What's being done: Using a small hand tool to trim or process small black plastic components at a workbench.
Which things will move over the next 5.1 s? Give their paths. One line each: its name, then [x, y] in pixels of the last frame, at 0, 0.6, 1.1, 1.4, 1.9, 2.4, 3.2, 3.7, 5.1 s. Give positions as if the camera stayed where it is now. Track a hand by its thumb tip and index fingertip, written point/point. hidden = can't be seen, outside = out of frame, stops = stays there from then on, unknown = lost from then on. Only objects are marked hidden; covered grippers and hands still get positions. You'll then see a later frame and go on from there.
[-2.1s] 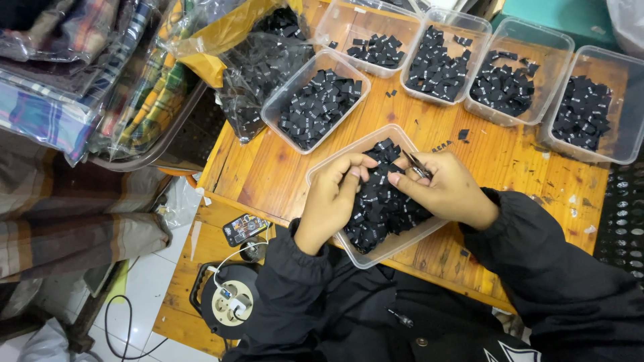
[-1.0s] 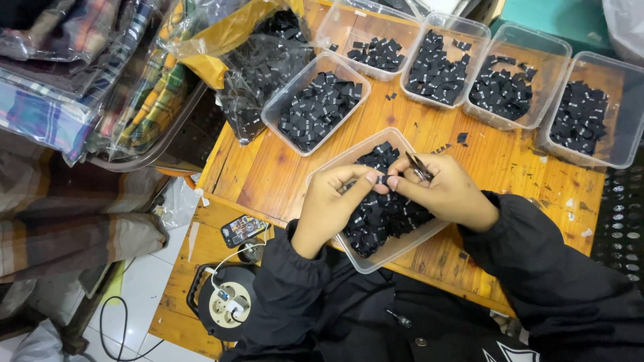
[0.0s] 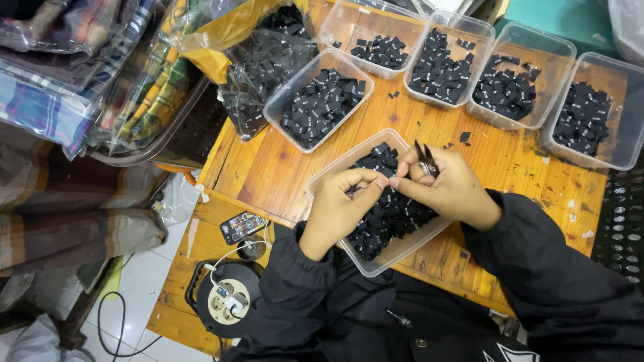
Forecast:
black metal thread snips: [427, 162] [432, 151] [428, 158] [431, 156] [430, 156] [416, 153] [395, 174] stops
small black label: [388, 182] [387, 173] [387, 165] [386, 160] [400, 163] [383, 165] [381, 160] [382, 165] [383, 167]
left hand: [383, 183]/[390, 184] [385, 189]/[390, 180] [386, 173]/[380, 180] [380, 165]/[390, 167] [398, 171]/[398, 163] [379, 169]/[380, 163] [380, 164]/[378, 165] [382, 170]/[381, 169] [379, 171]/[377, 172]
right hand: [397, 183]/[399, 175] [407, 160]/[401, 148] [403, 158]/[397, 152] [400, 162]/[394, 147] [398, 168]/[398, 160] [418, 154]/[394, 166] [403, 164]/[385, 193] [401, 161]/[390, 195] [400, 163]/[393, 197]

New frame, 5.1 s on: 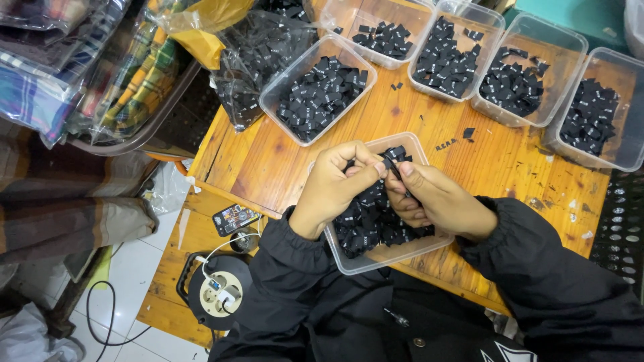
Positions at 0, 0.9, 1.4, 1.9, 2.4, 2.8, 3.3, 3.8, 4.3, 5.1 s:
black metal thread snips: [395, 173] [396, 172] [396, 172] [426, 151] [424, 157] [425, 153] [424, 160] [421, 164] [425, 157] [426, 156]
left hand: [384, 169]/[381, 170] [384, 170]/[383, 171] [384, 171]/[384, 171] [392, 165]/[397, 163] [393, 178]/[397, 173] [393, 182]/[397, 178] [390, 161]/[394, 157] [389, 172]/[385, 162] [381, 158]/[378, 156] [388, 170]/[385, 166]
right hand: [405, 161]/[397, 197] [403, 159]/[399, 195] [404, 161]/[399, 196] [410, 158]/[398, 162] [401, 166]/[397, 164] [405, 159]/[399, 160] [401, 170]/[397, 168] [393, 177]/[392, 170] [402, 168]/[398, 164] [407, 164]/[403, 164]

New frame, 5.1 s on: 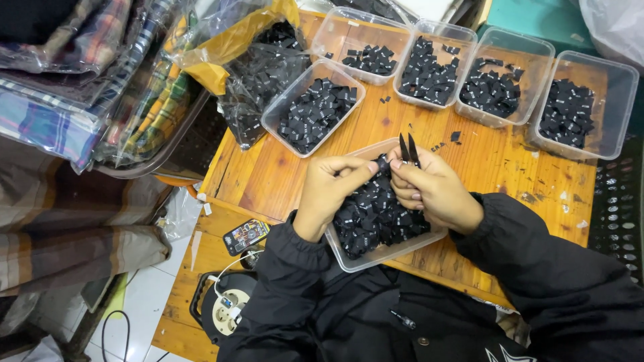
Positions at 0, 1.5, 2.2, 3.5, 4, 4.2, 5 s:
black metal thread snips: [410, 154] [407, 155] [390, 175] [388, 173] [388, 172] [388, 172] [407, 157]
left hand: [376, 169]/[374, 166] [371, 154]/[380, 155] [374, 166]/[372, 159] [384, 161]/[383, 155] [374, 166]/[374, 161] [374, 166]/[374, 161] [373, 167]/[379, 169]
right hand: [394, 163]/[390, 163] [390, 163]/[390, 167] [391, 163]/[374, 180] [390, 159]/[384, 187] [390, 159]/[385, 188] [389, 160]/[385, 188] [389, 166]/[383, 164]

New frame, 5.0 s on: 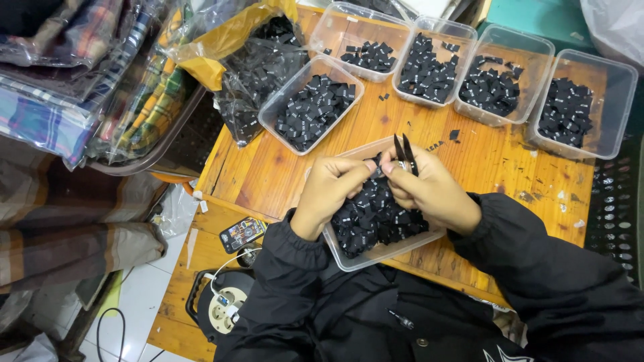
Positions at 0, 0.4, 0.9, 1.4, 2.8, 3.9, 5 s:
black metal thread snips: [406, 156] [414, 144] [570, 66] [610, 81] hidden [407, 129] [385, 154]
small black label: [377, 164] [394, 155] hidden hidden hidden hidden hidden
small black label: hidden hidden hidden hidden [359, 172] [381, 153] [361, 143]
left hand: [372, 165]/[378, 167] [352, 149]/[376, 148] [357, 147]/[387, 158] [359, 148]/[389, 159] [334, 130]/[380, 143] [377, 158]/[383, 158] [359, 147]/[357, 145]
right hand: [387, 165]/[382, 162] [398, 156]/[393, 154] [529, 76]/[526, 86] [583, 93]/[593, 102] [367, 168]/[355, 152] [386, 146]/[396, 153] [381, 132]/[376, 162]

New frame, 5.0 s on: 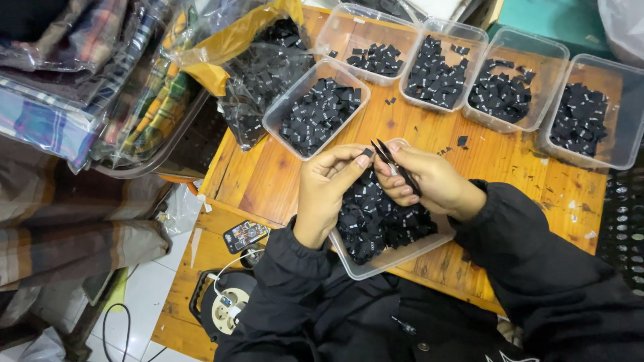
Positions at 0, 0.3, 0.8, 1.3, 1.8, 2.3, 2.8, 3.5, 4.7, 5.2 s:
black metal thread snips: [392, 164] [390, 167] [390, 170] [387, 169] [385, 167] [384, 167] [384, 167] [395, 157] [406, 146] [401, 146]
small black label: [367, 153] [366, 154] [369, 155] [370, 156] [372, 156] [372, 155] [372, 156] [372, 158] [375, 163] [371, 156]
left hand: [366, 157]/[364, 155] [364, 156]/[364, 153] [366, 159]/[364, 156] [368, 160]/[365, 157] [369, 160]/[366, 158] [369, 161]/[365, 159] [370, 162]/[366, 159] [367, 159]/[369, 154] [372, 164]/[370, 160] [378, 167]/[373, 159]
right hand: [389, 142]/[383, 172] [386, 145]/[382, 176] [382, 149]/[384, 179] [382, 148]/[384, 179] [381, 148]/[384, 179] [381, 148]/[386, 180] [380, 150]/[387, 181] [395, 136]/[386, 166] [382, 156]/[379, 154] [380, 155]/[378, 154]

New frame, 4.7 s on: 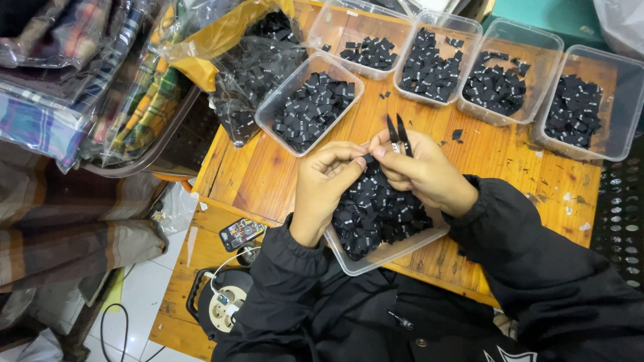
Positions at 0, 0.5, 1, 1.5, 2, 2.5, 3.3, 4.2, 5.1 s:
black metal thread snips: [399, 140] [395, 140] [393, 143] [400, 139] [400, 135] [379, 166] [379, 165] [388, 156] [459, 91]
right hand: [375, 150]/[373, 148] [373, 149]/[371, 148] [374, 166]/[373, 155] [373, 152]/[372, 149] [377, 149]/[374, 148] [375, 145]/[370, 181] [373, 144]/[378, 177] [388, 128]/[379, 165] [429, 92]/[431, 88]

